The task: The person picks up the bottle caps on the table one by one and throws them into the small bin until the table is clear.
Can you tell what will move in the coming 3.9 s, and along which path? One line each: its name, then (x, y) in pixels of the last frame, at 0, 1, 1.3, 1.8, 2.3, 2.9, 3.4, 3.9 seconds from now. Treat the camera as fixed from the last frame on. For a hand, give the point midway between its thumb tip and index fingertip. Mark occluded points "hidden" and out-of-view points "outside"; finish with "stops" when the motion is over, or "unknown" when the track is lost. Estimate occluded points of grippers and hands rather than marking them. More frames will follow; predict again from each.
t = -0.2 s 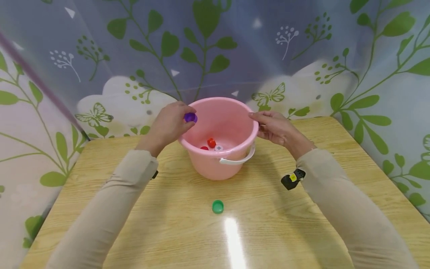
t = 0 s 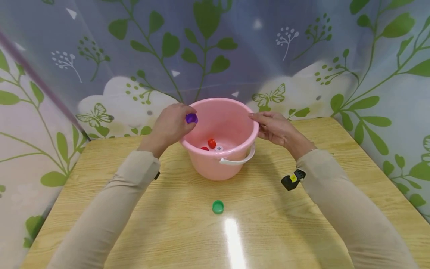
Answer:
green bottle cap: (218, 207) (218, 207) (218, 207) (218, 207) (222, 209) (219, 210) (199, 184) (190, 137)
left hand: (197, 119) (172, 133) (188, 171) (224, 205) (223, 206) (222, 205) (208, 183) (199, 138)

